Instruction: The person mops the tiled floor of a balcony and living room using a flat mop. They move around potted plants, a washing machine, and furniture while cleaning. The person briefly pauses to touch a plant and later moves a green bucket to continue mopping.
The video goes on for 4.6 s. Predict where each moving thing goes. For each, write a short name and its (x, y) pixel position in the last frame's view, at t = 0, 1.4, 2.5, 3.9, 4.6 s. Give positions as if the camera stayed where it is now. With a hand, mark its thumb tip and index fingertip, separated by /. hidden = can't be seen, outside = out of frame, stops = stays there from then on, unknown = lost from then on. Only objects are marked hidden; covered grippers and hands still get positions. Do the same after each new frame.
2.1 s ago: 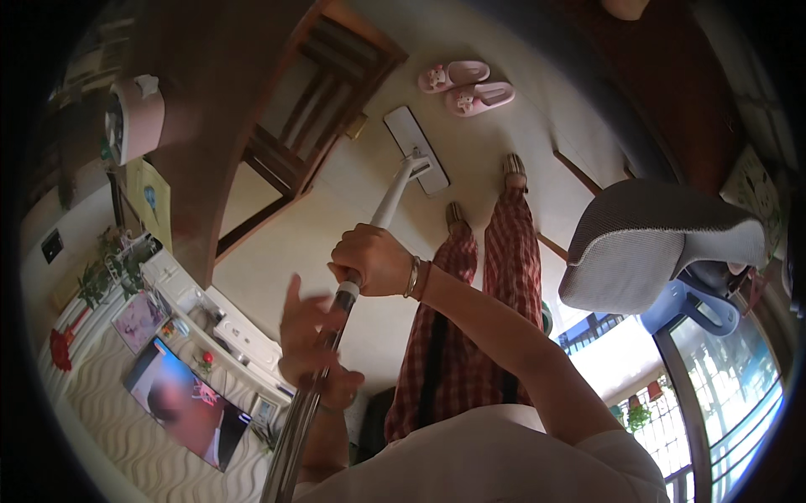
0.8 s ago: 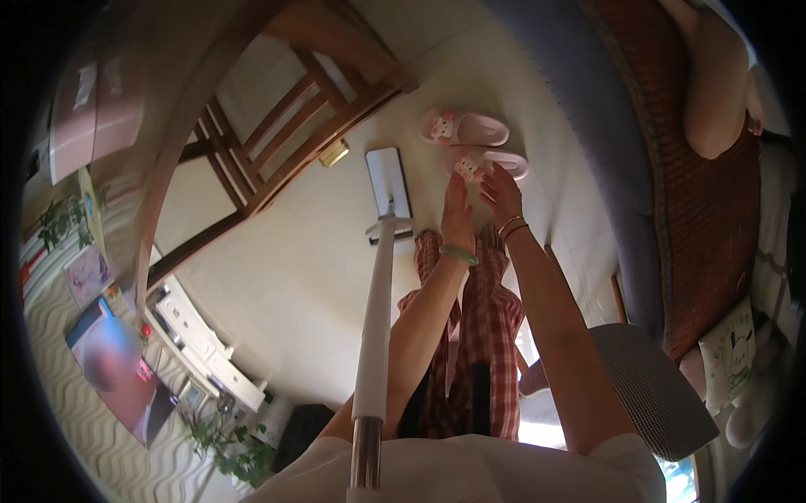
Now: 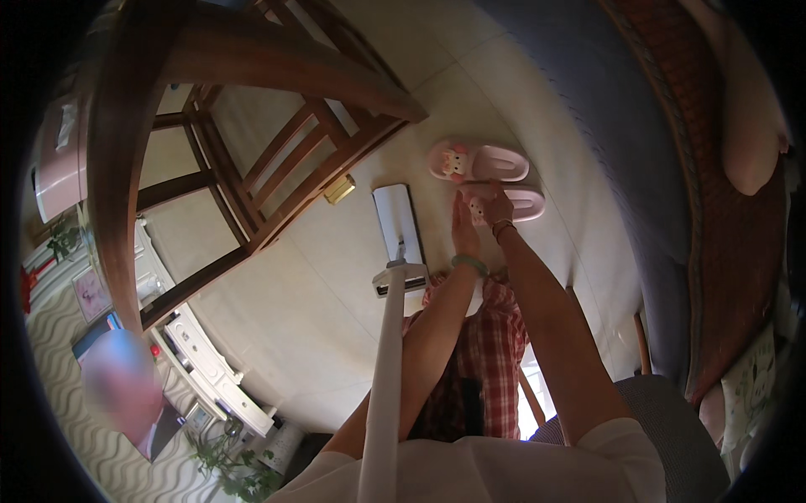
flat mop with metal handle: (387, 371) (387, 371) (344, 487) hidden hidden
pink slipper: (479, 162) (580, 235) stops
pink slipper: (506, 205) (581, 270) stops
left hand: (459, 200)/(460, 192) (515, 275)/(508, 255) unknown
right hand: (477, 194)/(489, 174) (554, 266)/(569, 248) (306, 420)/(350, 441) unknown

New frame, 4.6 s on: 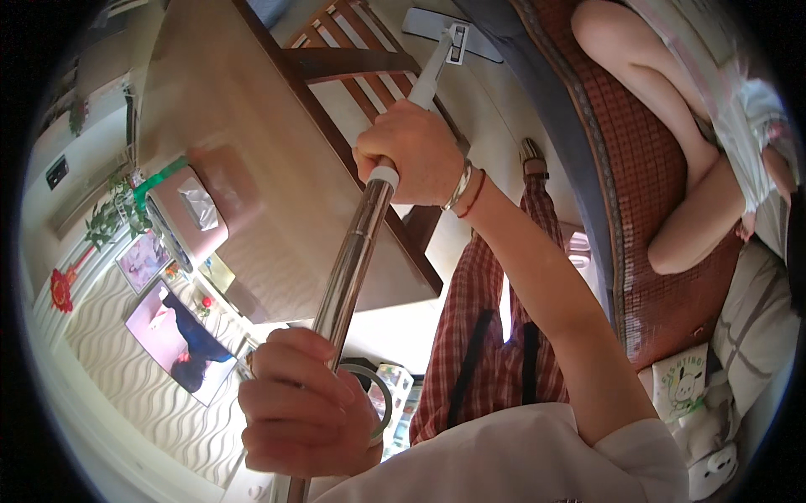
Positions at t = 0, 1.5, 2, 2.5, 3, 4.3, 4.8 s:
flat mop with metal handle: (380, 189) (447, 334) (452, 289) (424, 335) (356, 374) (347, 335) (319, 352)
left hand: (333, 418)/(327, 432) outside outside/(408, 497) (332, 448)/(341, 455) (315, 466)/(317, 465) (292, 428)/(298, 424) (267, 424)/(277, 425)
right hand: (376, 177)/(381, 172) (451, 320)/(459, 324) (453, 266)/(448, 271) (426, 329)/(426, 337) (355, 364)/(357, 370) (348, 324)/(348, 329) (317, 346)/(319, 349)

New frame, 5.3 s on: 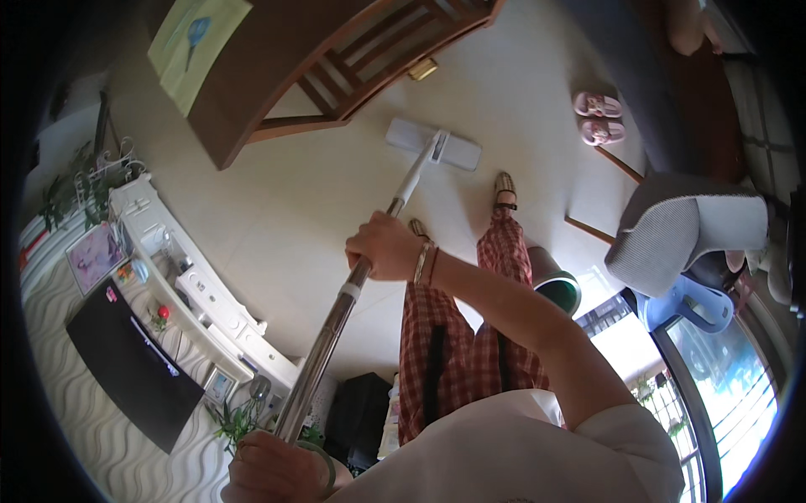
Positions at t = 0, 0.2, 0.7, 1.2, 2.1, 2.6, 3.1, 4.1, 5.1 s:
flat mop with metal handle: (353, 289) (451, 195) (529, 163) (357, 322) (400, 282) (423, 237) (360, 307) (328, 332) (360, 323)
left hand: outside/(275, 501) (335, 441)/(362, 438) (493, 324)/(483, 340) (274, 461)/(276, 461) (352, 412)/(340, 422) (369, 400)/(367, 410) (308, 438)/(320, 438) (284, 440)/(297, 445) (303, 427)/(299, 429)
right hand: (359, 261)/(360, 262) (438, 175)/(441, 176) (496, 146)/(507, 147) (357, 286)/(367, 287) (404, 238)/(408, 240) (426, 195)/(435, 199) (379, 265)/(395, 267) (352, 296)/(356, 298) (384, 288)/(388, 291)

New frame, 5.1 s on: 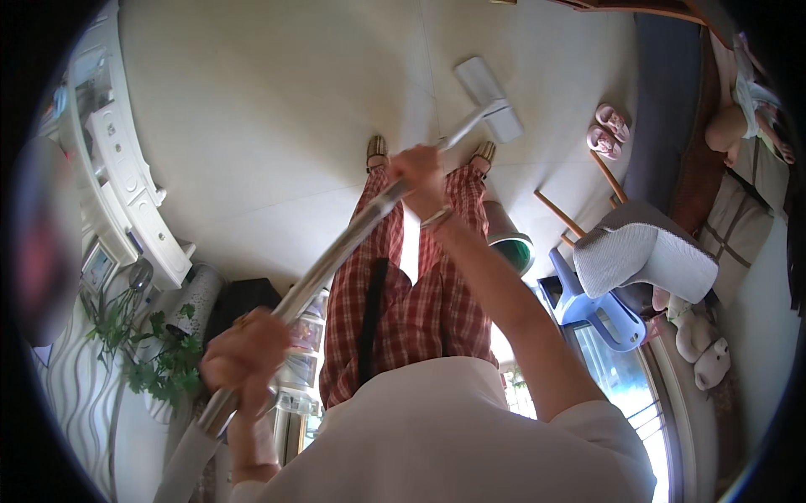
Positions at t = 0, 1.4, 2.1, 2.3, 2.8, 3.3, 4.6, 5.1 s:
flat mop with metal handle: (388, 199) (373, 206) (229, 184) (288, 151) (420, 147) (441, 174) (407, 308) (375, 226)
left hand: (280, 375)/(261, 374) (305, 419)/(281, 401) (88, 333)/(94, 341) (121, 293)/(119, 304) (255, 260)/(243, 270) (278, 313)/(265, 322) (370, 363)/(366, 361) outside
right hand: (390, 170)/(398, 176) (390, 157)/(407, 165) (270, 149)/(273, 156) (319, 122)/(324, 135) (423, 126)/(426, 126) (430, 142)/(432, 146) (412, 262)/(404, 272) (354, 152)/(356, 155)

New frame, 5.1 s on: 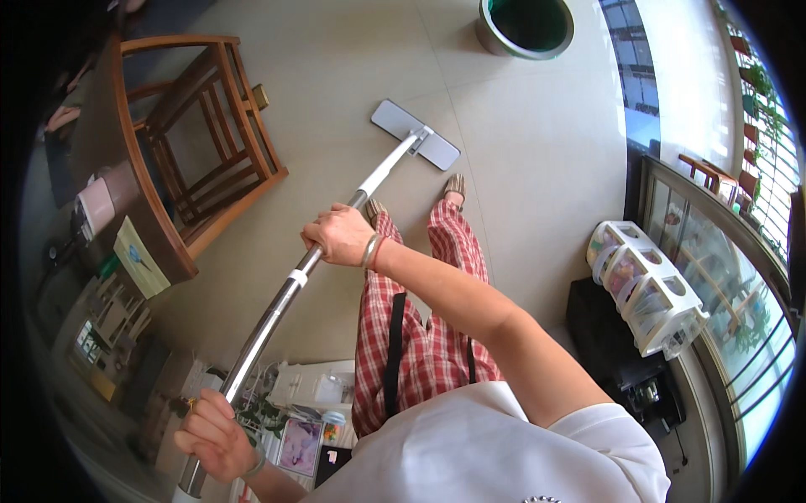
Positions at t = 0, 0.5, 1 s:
flat mop with metal handle: (302, 272) (402, 159) (416, 92)
left hand: (205, 448)/(219, 452) (274, 342)/(285, 340) (287, 211)/(284, 229)
right hand: (319, 246)/(318, 246) (417, 144)/(418, 144) (433, 88)/(433, 90)

